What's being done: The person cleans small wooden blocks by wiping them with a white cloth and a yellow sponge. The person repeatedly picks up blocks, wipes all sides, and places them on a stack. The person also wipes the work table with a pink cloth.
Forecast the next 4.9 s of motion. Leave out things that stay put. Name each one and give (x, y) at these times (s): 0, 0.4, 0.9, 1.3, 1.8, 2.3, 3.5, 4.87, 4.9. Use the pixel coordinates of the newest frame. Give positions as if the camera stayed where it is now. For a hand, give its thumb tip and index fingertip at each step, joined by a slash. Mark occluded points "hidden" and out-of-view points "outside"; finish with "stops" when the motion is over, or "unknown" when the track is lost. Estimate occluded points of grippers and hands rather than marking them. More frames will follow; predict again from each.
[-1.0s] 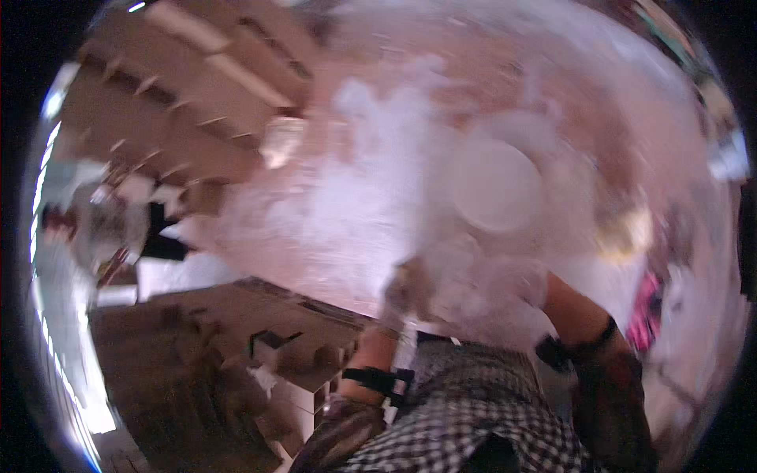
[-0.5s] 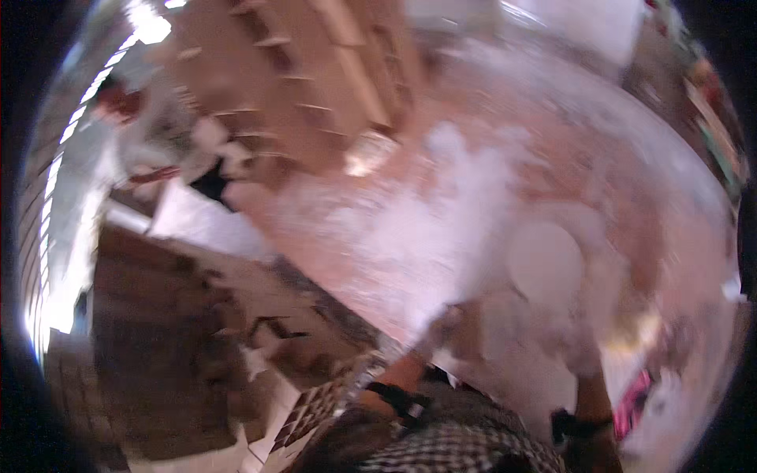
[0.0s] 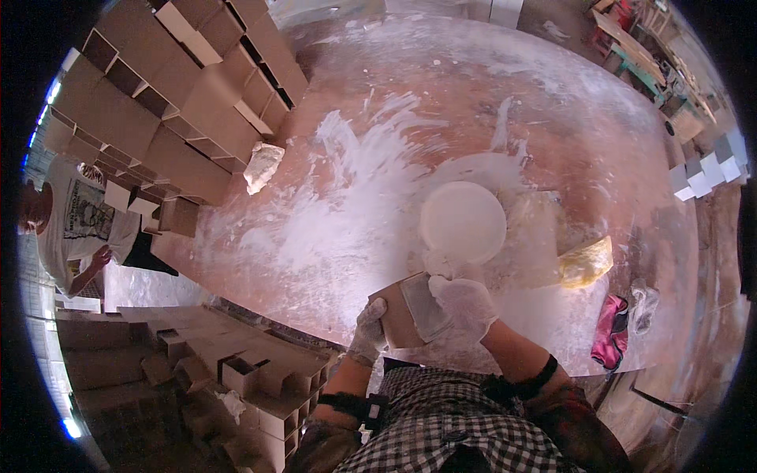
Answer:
small open wooden box: (409, 310) (417, 303) (410, 311) (416, 307) (410, 309) (413, 306) (394, 318) (242, 408) (245, 407)
white wiping cloth: (442, 270) (421, 323) (430, 278) (452, 333) (451, 268) (486, 345) (475, 283) (362, 377) (366, 379)
left hand: (379, 301)/(404, 285) (381, 298)/(407, 284) (378, 300)/(402, 287) (378, 301)/(406, 288) (367, 301)/(393, 284) (370, 304)/(394, 286) (341, 333)/(359, 301) (218, 426)/(218, 393) (218, 424)/(218, 390)
right hand: (437, 286)/(434, 281) (431, 341)/(407, 326) (424, 299)/(402, 278) (449, 357)/(431, 340) (451, 287)/(432, 263) (478, 347)/(465, 326) (456, 300)/(445, 278) (356, 385)/(334, 372) (362, 387)/(340, 376)

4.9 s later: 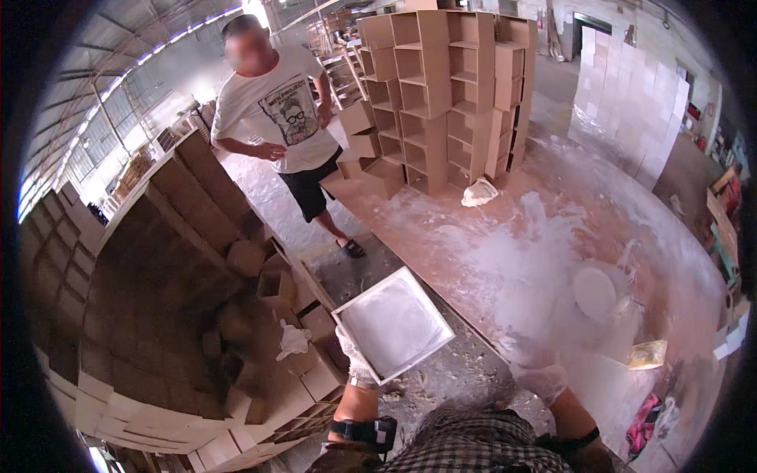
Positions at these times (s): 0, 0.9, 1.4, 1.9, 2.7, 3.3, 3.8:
small open wooden box: (393, 325) (534, 321) (555, 315) (522, 308) (526, 321) (551, 326) (547, 326)
white wiping cloth: (520, 349) (610, 344) (612, 317) (566, 278) (587, 326) (588, 310) (591, 362)
left hand: (350, 321)/(372, 299) (532, 350)/(529, 341) (562, 341)/(556, 342) (535, 350)/(534, 337) (536, 348)/(533, 348) (547, 353)/(553, 343) (540, 354)/(545, 347)
right hand: (510, 356)/(501, 340) (605, 351)/(605, 330) (608, 331)/(608, 315) (566, 295)/(555, 270) (584, 308)/(580, 292) (583, 320)/(580, 314) (573, 366)/(570, 344)

